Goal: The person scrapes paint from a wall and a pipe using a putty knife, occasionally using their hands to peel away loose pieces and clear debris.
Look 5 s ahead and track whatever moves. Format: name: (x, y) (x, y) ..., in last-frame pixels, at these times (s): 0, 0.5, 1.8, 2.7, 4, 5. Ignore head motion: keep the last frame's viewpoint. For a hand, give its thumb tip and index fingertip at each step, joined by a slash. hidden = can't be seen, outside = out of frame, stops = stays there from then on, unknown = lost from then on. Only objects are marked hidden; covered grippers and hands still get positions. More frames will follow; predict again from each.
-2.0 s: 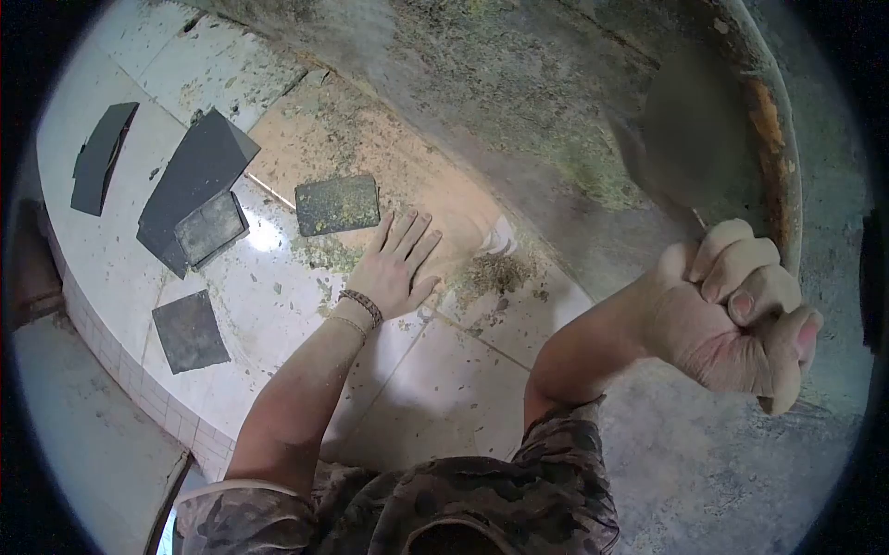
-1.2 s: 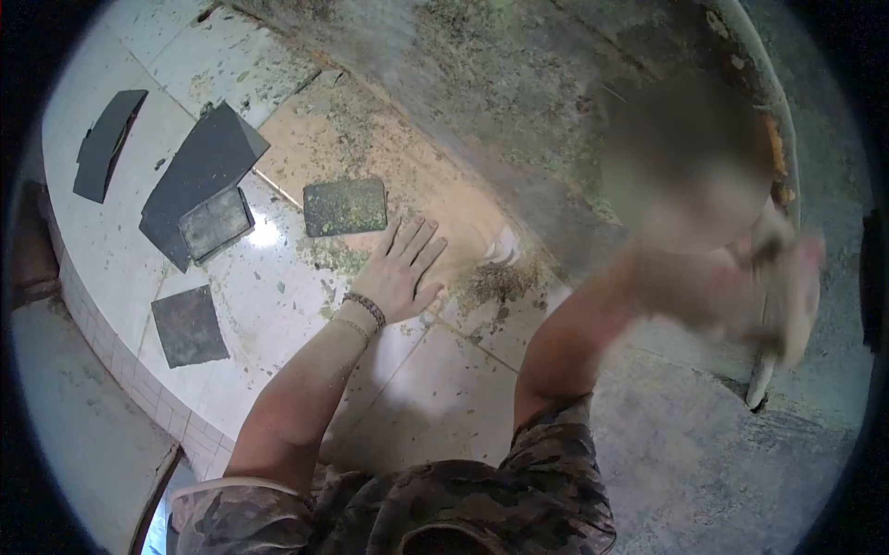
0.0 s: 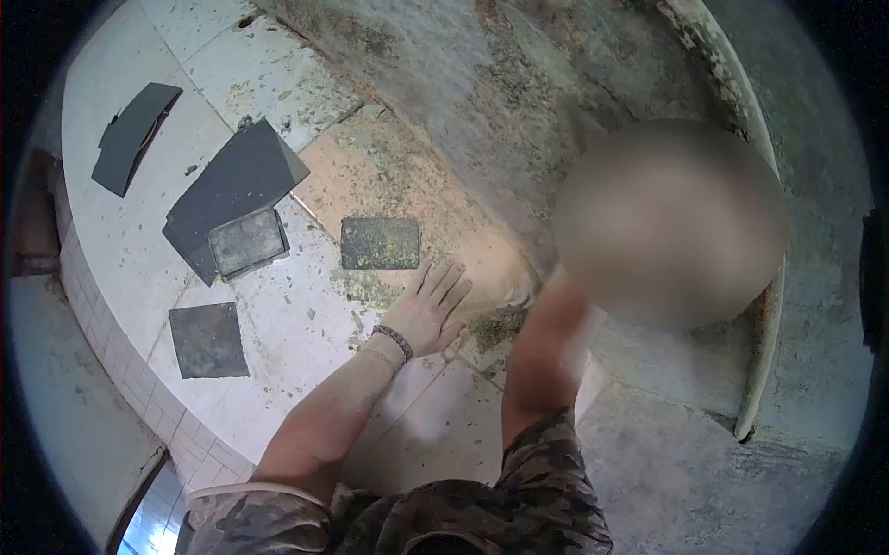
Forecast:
putty knife with wooden handle: hidden (530, 374) (554, 260) (511, 228) (587, 297) (542, 231)
left hand: (463, 326)/(467, 280) (463, 322)/(467, 281) (564, 275)/(542, 215) (520, 216)/(506, 192) (587, 303)/(576, 240) (552, 225)/(540, 157)
right hand: (701, 187)/(673, 198) (562, 363)/(559, 363) (554, 307)/(565, 281) (505, 277)/(521, 254) (566, 337)/(573, 316) (535, 282)/(549, 255)

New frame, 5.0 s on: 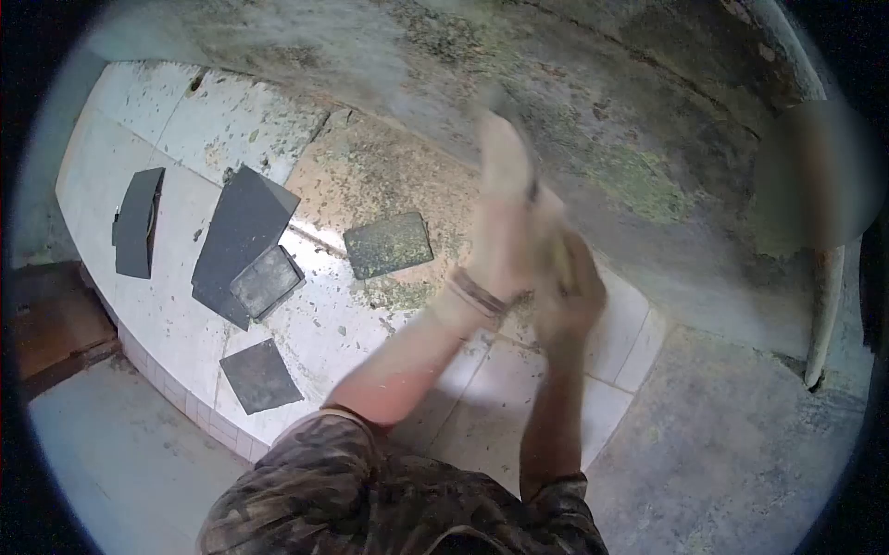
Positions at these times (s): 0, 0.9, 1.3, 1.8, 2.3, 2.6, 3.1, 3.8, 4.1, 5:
putty knife with wooden handle: (535, 194) (563, 160) (506, 114) (594, 144) (619, 105) (741, 259) (724, 244) (406, 235) (380, 171) outside
left hand: (544, 185)/(502, 111) (560, 155)/(518, 81) (516, 109)/(449, 29) (610, 166)/(554, 45) (657, 96)/(569, 5) (747, 277)/(749, 177) (737, 254)/(716, 136) (379, 309)/(407, 285) (279, 255)/(317, 247) outside
right hand: (544, 254)/(556, 217) (565, 222)/(567, 194) (530, 181)/(533, 143) (603, 256)/(607, 204) (652, 213)/(656, 150) (737, 330)/(729, 276) (715, 330)/(727, 271) (428, 352)/(515, 272) (310, 172)/(427, 139) outside

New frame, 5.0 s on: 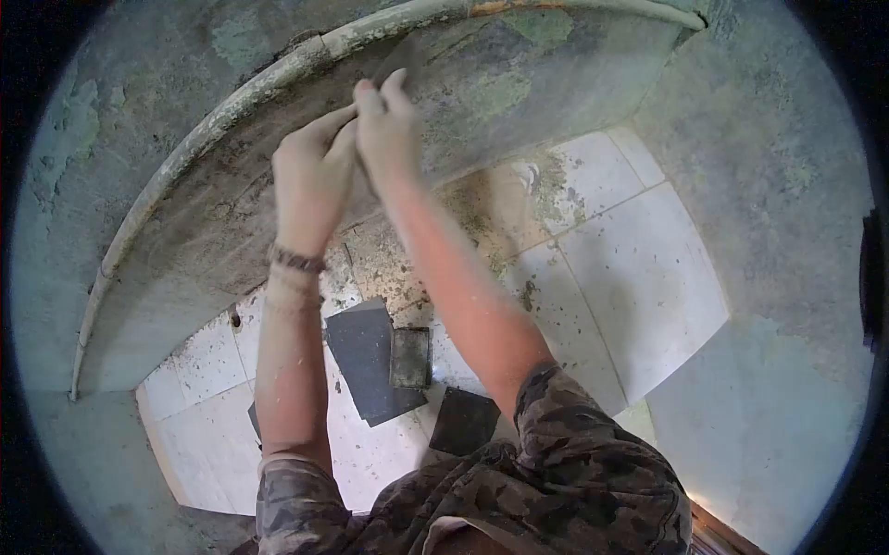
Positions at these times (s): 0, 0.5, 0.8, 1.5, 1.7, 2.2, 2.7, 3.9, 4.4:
putty knife with wooden handle: (378, 86) (408, 78) (434, 58) (465, 45) (432, 64) (406, 86) (413, 81) (406, 86) (404, 86)
left hand: (356, 123)/(353, 110) (413, 95)/(406, 82) (425, 84)/(421, 76) (444, 74)/(436, 68) (412, 114)/(406, 103) (392, 133)/(384, 117) (388, 119)/(385, 104) (427, 95)/(371, 93) (418, 86)/(364, 84)
right hand: (365, 80)/(393, 74) (403, 63)/(425, 59) (426, 55)/(450, 51) (450, 46)/(467, 45) (413, 74)/(428, 71) (393, 95)/(418, 86) (392, 78)/(418, 64) (435, 91)/(426, 81) (432, 87)/(427, 91)

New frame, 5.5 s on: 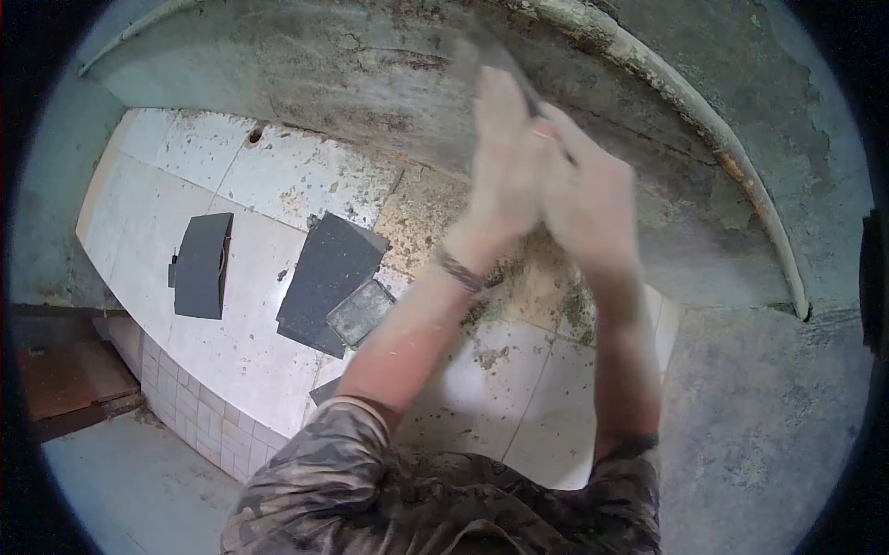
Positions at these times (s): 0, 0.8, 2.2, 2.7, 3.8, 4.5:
putty knife with wooden handle: (531, 105) (534, 84) (509, 156) (461, 123) (485, 129) (388, 115)
left hand: (551, 129)/(503, 76) (561, 130)/(512, 64) (526, 180)/(492, 133) (473, 146)/(435, 89) (504, 147)/(465, 102) (414, 123)/(373, 94)
right hand: (544, 142)/(546, 117) (550, 128)/(559, 97) (521, 194)/(523, 165) (477, 155)/(479, 131) (504, 163)/(511, 140) (400, 140)/(399, 113)

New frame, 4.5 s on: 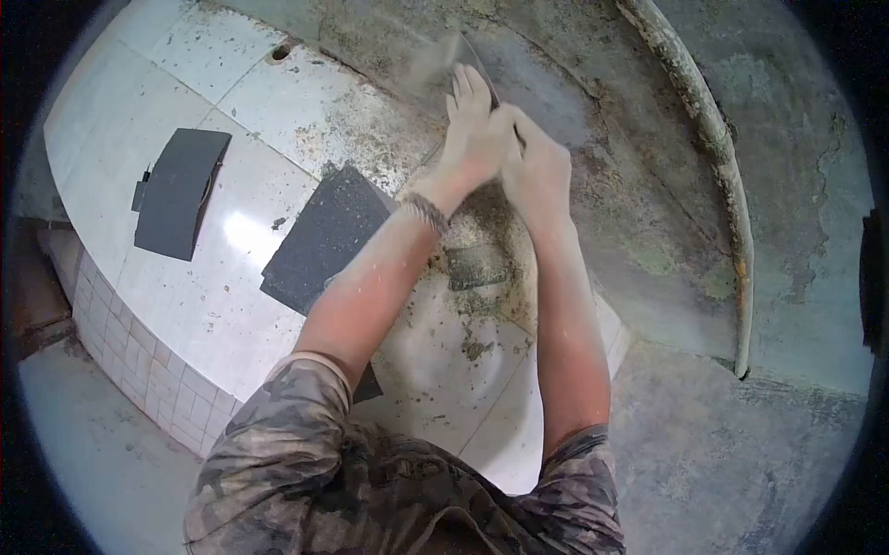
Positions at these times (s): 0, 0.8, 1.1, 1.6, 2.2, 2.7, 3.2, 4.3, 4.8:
putty knife with wooden handle: (493, 100) (480, 144) (499, 146) (495, 175) (523, 202) (522, 166) (503, 196) (505, 174) (475, 149)
left hand: (516, 120)/(478, 68) (491, 208)/(505, 181) (504, 162)/(487, 116) (498, 200)/(485, 147) (524, 225)/(511, 184) (471, 216)/(471, 195) (482, 204)/(477, 169) (468, 226)/(469, 194) (471, 226)/(469, 188)
right hand: (504, 134)/(507, 105) (485, 165)/(486, 146) (502, 171)/(508, 156) (502, 194)/(508, 178) (536, 227)/(545, 208) (534, 200)/(533, 179) (517, 234)/(523, 213) (520, 190)/(520, 189) (497, 157)/(501, 151)

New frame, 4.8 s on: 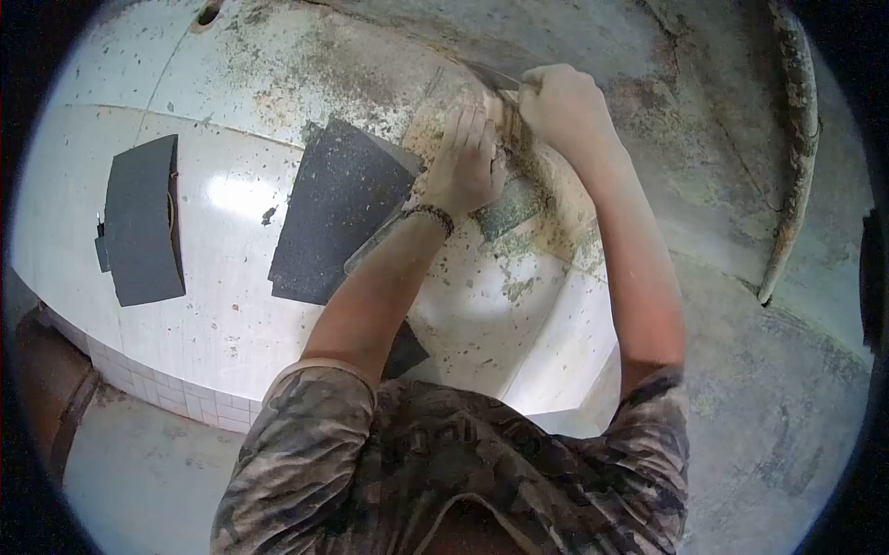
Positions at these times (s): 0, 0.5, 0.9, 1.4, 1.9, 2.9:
putty knife with wooden handle: (506, 80) (458, 58) (488, 49) (524, 87) (540, 113) (550, 305)
left hand: (499, 164)/(492, 119) (495, 161)/(483, 112) (483, 157)/(475, 108) (484, 156)/(479, 113) (485, 152)/(485, 117) (527, 233)/(519, 197)
right hand: (539, 91)/(538, 80) (495, 66)/(499, 62) (511, 58)/(514, 58) (550, 117)/(552, 103) (555, 132)/(554, 117) (536, 338)/(551, 321)

